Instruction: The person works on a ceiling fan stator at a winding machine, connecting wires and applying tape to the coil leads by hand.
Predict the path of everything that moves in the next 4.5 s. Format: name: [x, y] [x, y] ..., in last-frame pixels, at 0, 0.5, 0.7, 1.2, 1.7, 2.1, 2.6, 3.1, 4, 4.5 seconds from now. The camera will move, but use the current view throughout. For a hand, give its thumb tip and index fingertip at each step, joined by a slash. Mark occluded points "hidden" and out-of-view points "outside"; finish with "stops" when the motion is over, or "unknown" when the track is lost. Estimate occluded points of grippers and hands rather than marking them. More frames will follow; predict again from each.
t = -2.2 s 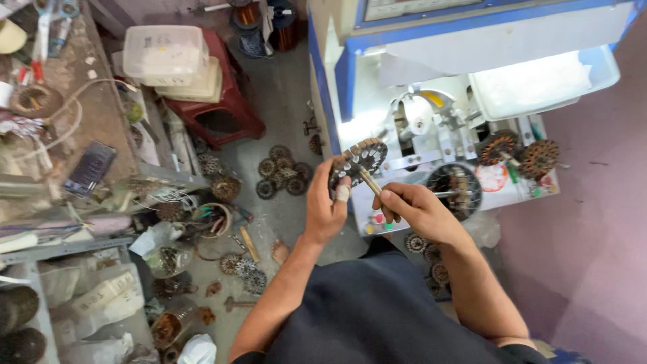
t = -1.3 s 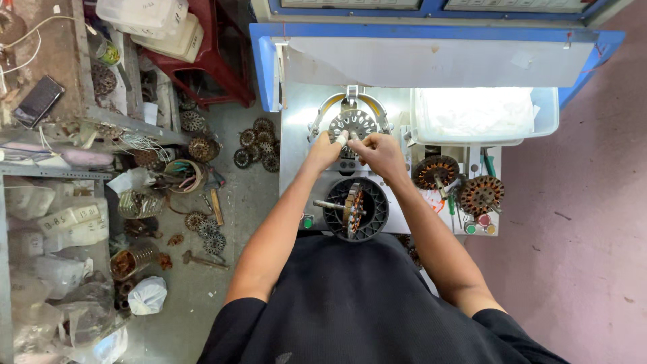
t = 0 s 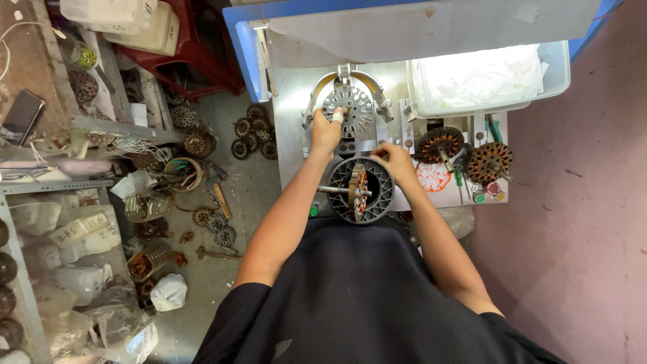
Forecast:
small metal hex key: hidden hidden hidden [364, 145] [363, 142] [366, 134] [365, 127] [368, 131] [368, 134] [365, 135]
left hand: [340, 109]/[333, 109] [342, 107]/[332, 106] [342, 106]/[333, 107] [327, 130]/[336, 130] [350, 133]/[351, 125] [351, 134]/[351, 128] [350, 130]/[348, 124] [345, 139]/[328, 115] [363, 133]/[325, 93] [354, 139]/[333, 93]
right hand: [368, 156]/[371, 150] [382, 174]/[386, 165] [382, 172]/[390, 167] [369, 151]/[371, 144] [370, 148]/[369, 143] [373, 148]/[374, 141] [371, 144]/[373, 137] [381, 132]/[378, 143] [380, 136]/[375, 139] [378, 138]/[373, 141]

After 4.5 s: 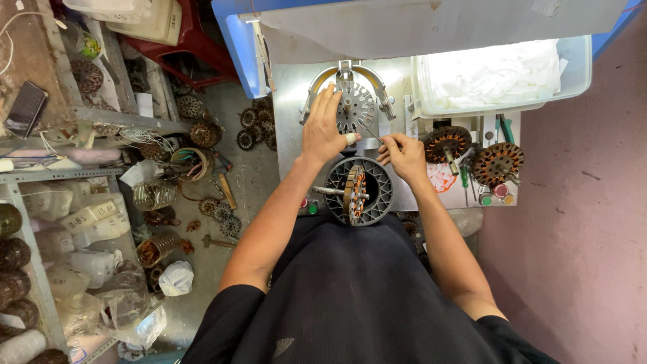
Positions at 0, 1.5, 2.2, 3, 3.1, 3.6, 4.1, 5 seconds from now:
left hand: [360, 139]/[339, 91] [325, 140]/[316, 127] [352, 130]/[352, 121] [351, 133]/[352, 125] [351, 131]/[354, 125] [346, 126]/[354, 124] [352, 126]/[357, 125] [352, 129]/[354, 124]
right hand: [385, 138]/[380, 141] [386, 143]/[381, 152] [371, 149]/[367, 156] [374, 145]/[374, 153] [377, 143]/[380, 149] stops

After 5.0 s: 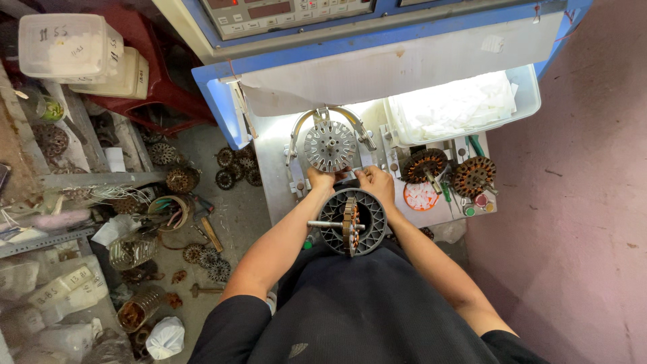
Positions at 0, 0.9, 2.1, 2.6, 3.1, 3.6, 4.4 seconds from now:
left hand: [334, 162]/[335, 157] [331, 175]/[298, 151] [304, 248]/[295, 241] [308, 246]/[294, 233] [300, 245]/[292, 237] [308, 202]/[299, 192] [304, 233]/[292, 236]
right hand: [357, 172]/[362, 176] [381, 206]/[384, 206] [337, 126]/[330, 120] [372, 173]/[364, 172] [374, 168]/[369, 168] [360, 137]/[359, 135] [360, 153]/[361, 148]

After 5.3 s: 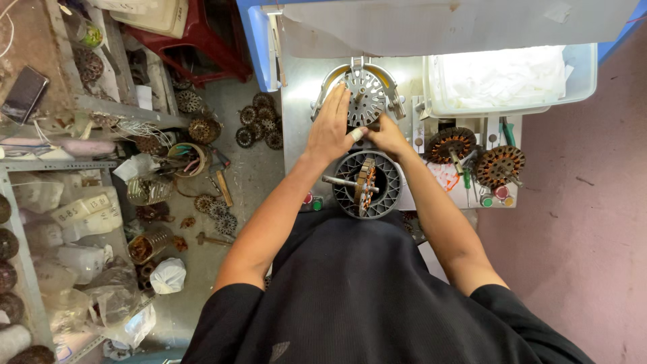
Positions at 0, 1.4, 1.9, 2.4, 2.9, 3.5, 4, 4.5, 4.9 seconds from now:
left hand: [365, 130]/[346, 90] [360, 131]/[343, 100] [313, 203]/[306, 193] [319, 205]/[308, 192] [320, 203]/[309, 190] [313, 196]/[309, 191] [317, 156]/[313, 153] [363, 136]/[364, 131] [366, 181]/[368, 179]
right hand: [364, 133]/[366, 116] [390, 135]/[387, 124] [371, 93]/[373, 92] [369, 141]/[366, 137] [369, 148]/[365, 146] [375, 160]/[372, 158] [378, 162]/[377, 160] [371, 149]/[371, 146] [390, 86]/[385, 86]

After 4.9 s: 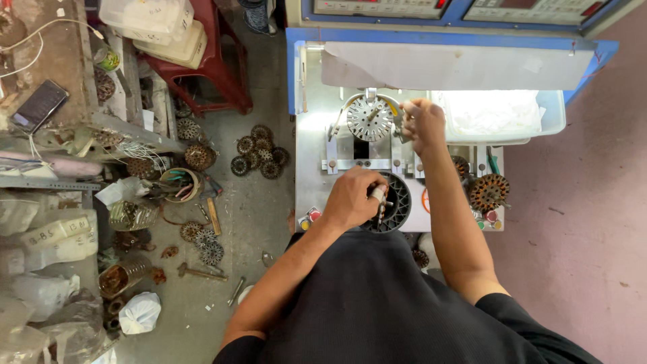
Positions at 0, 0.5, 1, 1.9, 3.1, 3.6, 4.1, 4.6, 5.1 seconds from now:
copper-wound stator with shaft: [382, 204] [382, 204] [382, 204] [382, 204] [382, 204] [390, 192] [384, 189] [383, 185] [382, 182]
green-handled screwdriver: [463, 200] [463, 200] [463, 200] [463, 200] [463, 200] [463, 200] [456, 201] [468, 204] [430, 188]
left hand: [383, 188]/[384, 187] [368, 191]/[369, 187] [344, 199]/[345, 193] [304, 214]/[305, 207] [369, 217]/[376, 180] [380, 226]/[393, 163] [376, 215]/[376, 162] [363, 183]/[374, 164] [367, 188]/[392, 163]
right hand: [399, 109]/[394, 109] [389, 123]/[388, 123] [384, 117]/[383, 117] [402, 102]/[401, 104] [401, 130]/[403, 124] [447, 217]/[450, 215] [453, 209]/[460, 205] [466, 219]/[472, 211] [412, 197]/[459, 195]

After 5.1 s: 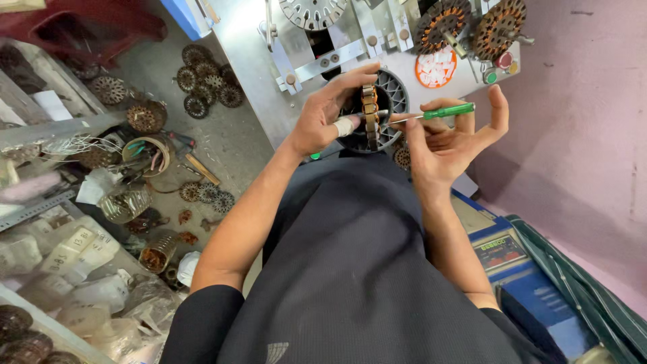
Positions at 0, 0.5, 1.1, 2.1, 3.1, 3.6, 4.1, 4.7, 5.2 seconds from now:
copper-wound stator with shaft: [370, 117] [368, 119] [364, 118] [364, 113] [363, 118] [363, 117] [372, 108] [383, 100] [352, 87]
green-handled screwdriver: [441, 112] [396, 143] [399, 91] [404, 69] [404, 73] [401, 109] [470, 72] [460, 74] [432, 118]
left hand: [353, 124]/[373, 80] [361, 125]/[372, 98] [353, 119]/[368, 95] [352, 116]/[364, 83] [350, 120]/[364, 86] [350, 119]/[365, 91] [391, 152]/[386, 65] [395, 135]/[382, 67] [395, 119]/[395, 106]
right hand: [415, 120]/[481, 95] [384, 132]/[409, 154] [387, 104]/[411, 77] [390, 89]/[414, 66] [389, 101]/[410, 80] [383, 120]/[396, 117] [454, 69]/[453, 66] [448, 72]/[450, 67] [410, 117]/[411, 112]

